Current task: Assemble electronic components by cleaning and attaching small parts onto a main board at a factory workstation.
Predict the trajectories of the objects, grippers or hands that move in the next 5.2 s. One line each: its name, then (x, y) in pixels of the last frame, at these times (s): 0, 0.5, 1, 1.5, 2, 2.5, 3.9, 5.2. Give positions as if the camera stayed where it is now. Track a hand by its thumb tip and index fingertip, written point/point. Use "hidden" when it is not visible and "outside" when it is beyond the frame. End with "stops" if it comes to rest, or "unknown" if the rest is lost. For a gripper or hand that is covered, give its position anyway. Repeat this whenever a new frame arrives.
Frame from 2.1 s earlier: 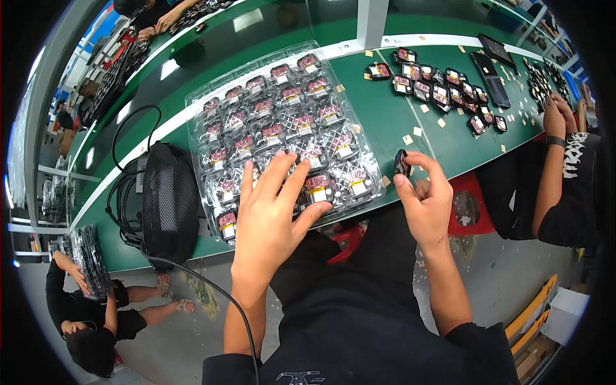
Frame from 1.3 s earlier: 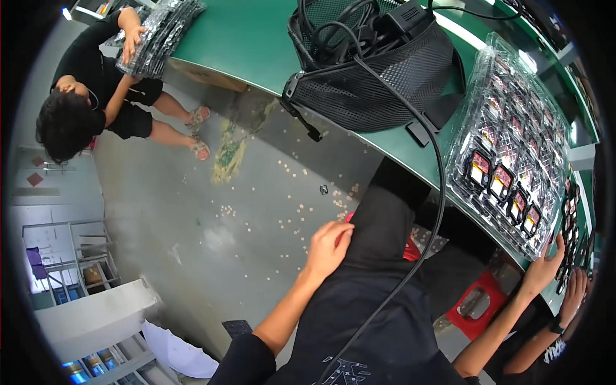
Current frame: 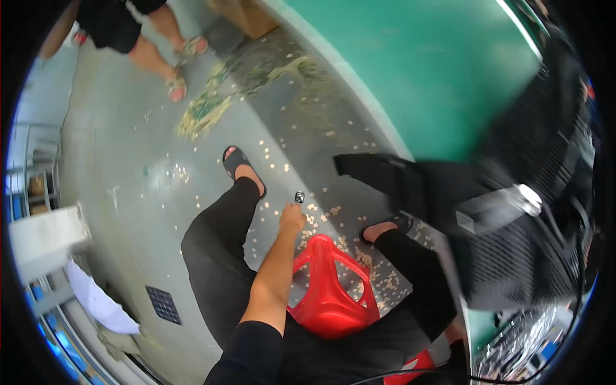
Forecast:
black electronic module with red circuit board: hidden hidden hidden hidden (508, 365) (508, 365) (508, 365) outside
black electronic module with red circuit board: (299, 197) (278, 187) (289, 203) (392, 360) outside outside (507, 374) (499, 368)
left hand: (283, 210)/(279, 201) (293, 197)/(285, 186) (303, 208)/(293, 203) (352, 319)/(366, 295) outside/(429, 384) (470, 380)/(490, 377) (476, 373)/(496, 364) outside
right hand: (521, 330)/(534, 321) (318, 149)/(345, 134) (529, 327)/(539, 318) (491, 378)/(500, 368) outside (504, 364)/(509, 362) (486, 368)/(501, 355) outside

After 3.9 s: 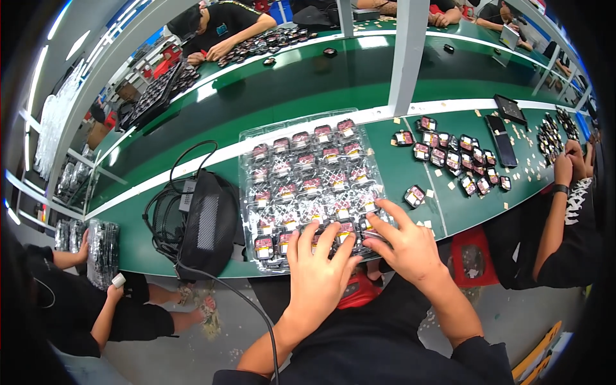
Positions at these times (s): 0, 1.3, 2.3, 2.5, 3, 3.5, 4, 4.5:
black electronic module with red circuit board: (414, 196) (355, 276) (345, 272) stops
metal tweezers: hidden (402, 274) (361, 268) stops
left hand: (352, 260)/(350, 239) (377, 286)/(367, 273) (352, 292)/(334, 253) (352, 293)/(334, 253) (351, 291)/(332, 253) (352, 290)/(339, 254) stops
right hand: (367, 243)/(373, 218) (370, 295)/(386, 274) (368, 273)/(370, 264) stops

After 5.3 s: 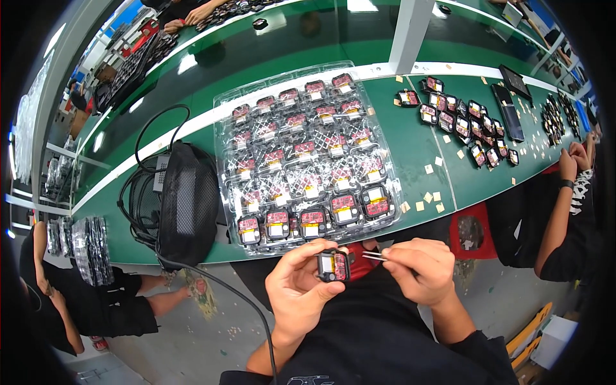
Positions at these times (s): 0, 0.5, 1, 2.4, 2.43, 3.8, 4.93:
black electronic module with red circuit board: (333, 266) (246, 217) (242, 193) stops
black electronic module with red circuit board: (462, 128) (462, 128) (462, 128) (446, 148) (440, 153) (341, 269) (324, 272)
metal tweezers: (376, 256) (398, 237) (413, 221) hidden hidden (359, 258) (357, 256)
left hand: (344, 287)/(319, 242) (256, 224)/(232, 215) (254, 199)/(235, 200) (363, 283)/(350, 266) (362, 284)/(349, 266) (356, 289)/(338, 248) (340, 289)/(320, 247)
right hand: (383, 261)/(387, 253) (404, 242)/(408, 233) (417, 229)/(422, 219) (439, 168)/(452, 160) (436, 173)/(451, 163) (365, 263)/(369, 255) (360, 260)/(363, 252)

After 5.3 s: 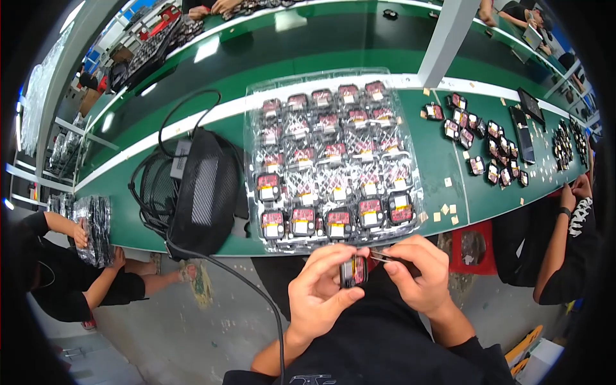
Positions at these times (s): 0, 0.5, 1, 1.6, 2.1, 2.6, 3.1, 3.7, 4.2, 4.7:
black electronic module with red circuit board: (353, 271) (425, 136) hidden hidden hidden hidden hidden hidden hidden hidden
black electronic module with red circuit board: (451, 130) (451, 130) (451, 130) (451, 130) (446, 158) (441, 197) (380, 291) (342, 278) (351, 280) (354, 278)
metal tweezers: (382, 257) hidden hidden hidden (435, 175) (456, 213) (406, 272) (368, 272) stops
left hand: (364, 293)/(350, 250) (377, 302)/(350, 263) (348, 303)/(337, 284) (344, 323)/(333, 290) (370, 320)/(365, 293) (393, 298)/(393, 284) (371, 290)/(385, 276) (349, 301)/(335, 254) (358, 304)/(343, 258) (365, 301)/(343, 255)
right hand: (384, 264)/(387, 252) (436, 140)/(442, 118) unknown

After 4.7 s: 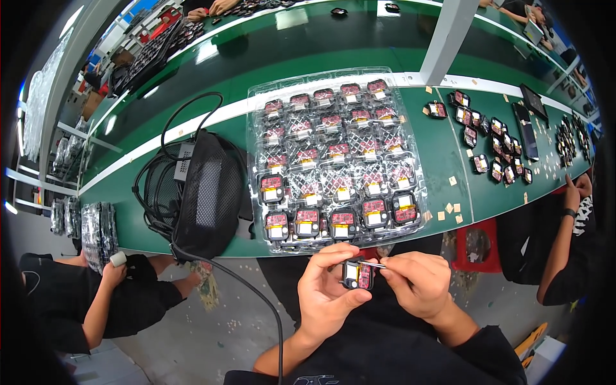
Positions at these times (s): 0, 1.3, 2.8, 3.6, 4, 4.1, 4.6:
black electronic module with red circuit board: (358, 275) (301, 187) stops
black electronic module with red circuit board: (480, 164) (480, 164) (480, 164) (459, 182) (387, 264) (375, 269) (366, 289)
metal tweezers: (372, 265) hidden (344, 267) (467, 196) (398, 311) (390, 313) (404, 304)
left hand: (370, 298)/(347, 252) (333, 258)/(323, 245) (330, 252)/(324, 238) (367, 283)/(369, 278) (379, 271)/(379, 244) (372, 268)/(378, 250) (354, 302)/(370, 264)
right hand: (381, 269)/(386, 262) (323, 210)/(315, 197) (349, 263)/(350, 230) (451, 192)/(469, 181) (392, 278)/(396, 270) (384, 283)/(387, 273) (372, 315)/(386, 275)

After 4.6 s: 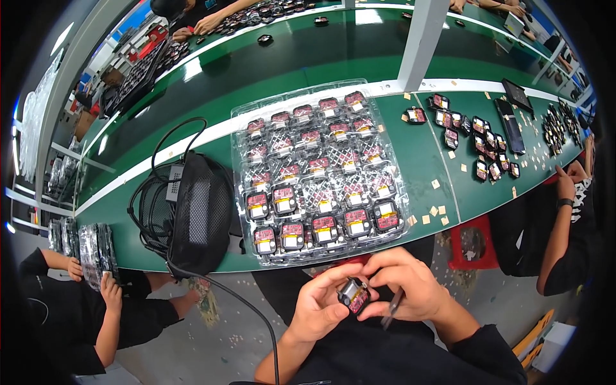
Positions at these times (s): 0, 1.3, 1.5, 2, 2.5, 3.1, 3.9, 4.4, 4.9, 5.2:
black electronic module with red circuit board: (353, 295) (347, 281) (349, 282) (343, 280) (323, 207) (319, 192) stops
black electronic module with red circuit board: (480, 170) (480, 170) (480, 170) (480, 170) (480, 170) (480, 170) (471, 183) (398, 259) (354, 278) (353, 280)
metal tweezers: (393, 308) (361, 270) (363, 270) (375, 261) (335, 223) hidden hidden hidden (387, 267) (369, 268)
left hand: (342, 309)/(358, 271) (357, 299)/(344, 261) (357, 301)/(344, 258) (356, 296)/(335, 260) (335, 273)/(315, 260) (336, 265)/(330, 248) (333, 270)/(332, 259) (373, 293)/(365, 260) (361, 297)/(348, 257) (366, 298)/(348, 257)
right hand: (362, 320)/(372, 282) (372, 274)/(372, 266) (372, 273)/(374, 266) (377, 270)/(377, 261) (346, 223)/(338, 209) (349, 219)/(341, 201) (470, 195)/(476, 190) (393, 277)/(408, 261) (375, 284)/(385, 258) (382, 272)/(382, 266)

